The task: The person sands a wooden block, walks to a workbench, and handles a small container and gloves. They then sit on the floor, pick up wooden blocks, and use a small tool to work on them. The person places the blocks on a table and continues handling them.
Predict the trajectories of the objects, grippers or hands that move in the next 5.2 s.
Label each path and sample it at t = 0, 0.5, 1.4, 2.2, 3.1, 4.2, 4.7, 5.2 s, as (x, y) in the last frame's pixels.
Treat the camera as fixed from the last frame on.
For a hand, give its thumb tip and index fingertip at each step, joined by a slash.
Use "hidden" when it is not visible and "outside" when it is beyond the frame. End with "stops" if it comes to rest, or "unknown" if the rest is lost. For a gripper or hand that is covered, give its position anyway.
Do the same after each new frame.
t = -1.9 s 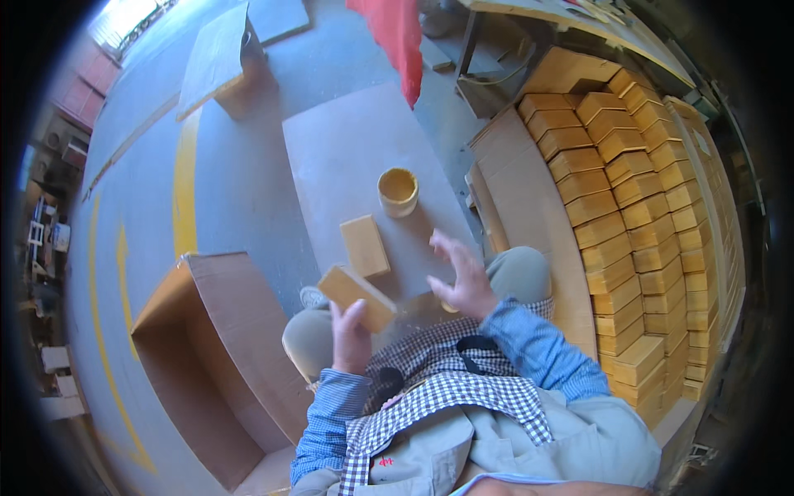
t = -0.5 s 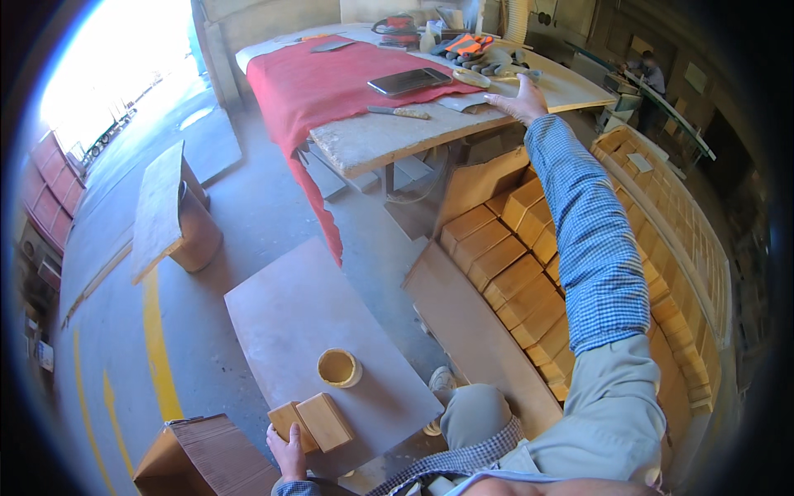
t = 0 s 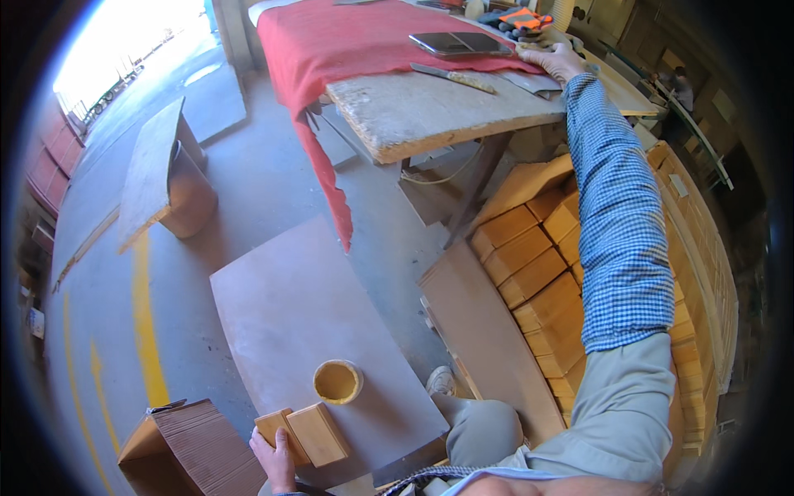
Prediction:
small tub of yellow putty: (337, 382) (337, 382) (343, 381) (351, 377) (598, 70) (570, 57) stops
round tub lid: (531, 50) (411, 361) (341, 369) (353, 367) (602, 54) (579, 40) stops
left hand: (280, 428)/(261, 421) (283, 425)/(263, 419) (367, 389)/(307, 361) (335, 429)/(282, 410) (331, 443)/(297, 411) outside (56, 379)/(62, 345) (74, 131)/(94, 132)
right hand: (523, 52)/(550, 48) (426, 369)/(390, 320) (358, 392)/(323, 355) (358, 399)/(337, 346) (581, 45)/(593, 39) (321, 493)/outside (78, 347)/(77, 358) (114, 155)/(139, 149)

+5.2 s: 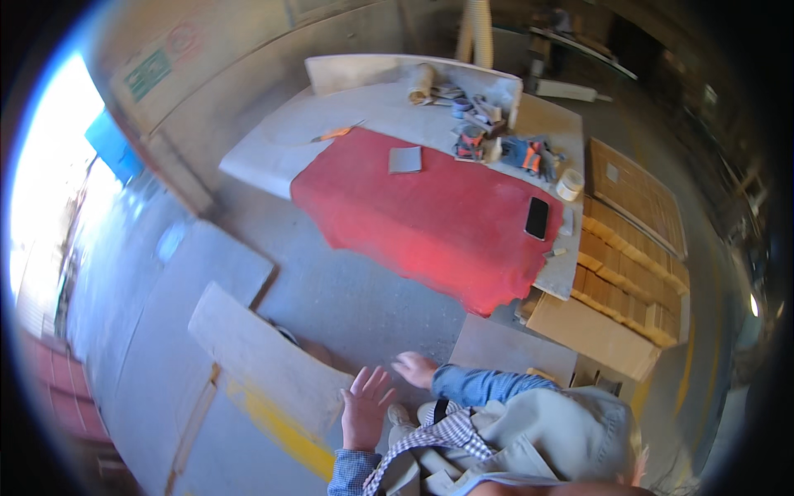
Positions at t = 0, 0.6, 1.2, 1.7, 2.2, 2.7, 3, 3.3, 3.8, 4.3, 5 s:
gray sandpaper sheet with pink printed back: hidden hidden (491, 122) (484, 123) (475, 129) (481, 125) (428, 142) (426, 145) (430, 159) (443, 161) (443, 161)
worn gray sandpaper piece: hidden hidden hidden hidden hidden hidden hidden hidden hidden (482, 98) (490, 114)
left hand: (345, 388)/(367, 373) (355, 274)/(354, 272) (372, 173)/(371, 175) (420, 146)/(421, 149) (422, 145)/(423, 149) (410, 132)/(414, 134) (421, 135)/(427, 135) (417, 143)/(424, 142) (411, 155)/(412, 154) (388, 159)/(386, 151) (388, 158)/(386, 151)
right hand: (391, 370)/(393, 353) (505, 199)/(505, 199) (497, 125)/(500, 125) (491, 120)/(494, 123) (484, 124)/(487, 127) (474, 117)/(473, 112) (431, 143)/(430, 133) (440, 138)/(441, 131) (439, 152)/(438, 147) (481, 118)/(484, 111) (502, 122)/(505, 120)

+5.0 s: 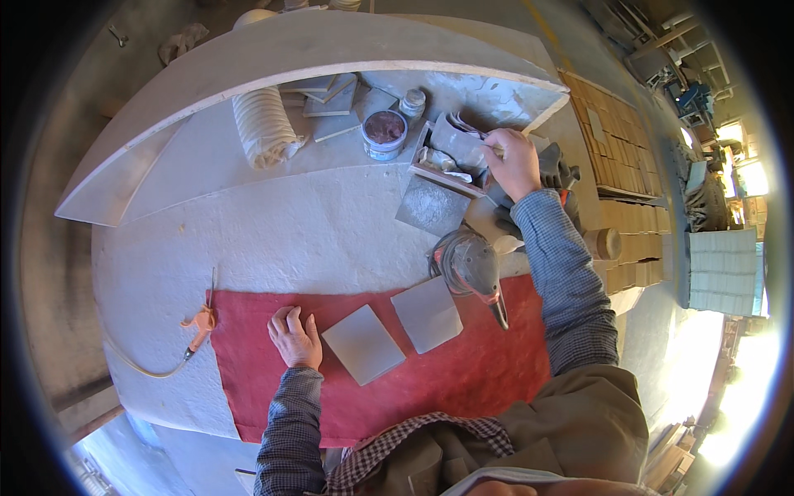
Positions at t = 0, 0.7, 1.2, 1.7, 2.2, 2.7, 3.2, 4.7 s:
worn gray sandpaper piece: (460, 143) (462, 145) (548, 217) (423, 383) (448, 394) (435, 442) (443, 446) (448, 435)
left hand: (309, 315)/(297, 307) (311, 317)/(299, 309) (312, 307)/(295, 297) (437, 381)/(424, 347) (430, 385)/(441, 366) (420, 421)/(442, 414) (423, 422)/(446, 406) (433, 422)/(438, 416)
right hand: (486, 149)/(491, 143) (484, 158)/(493, 149) (558, 236)/(565, 223) (440, 376)/(444, 352) (456, 398)/(464, 380) (460, 428)/(452, 430) (448, 439)/(456, 430) (468, 423)/(459, 425)

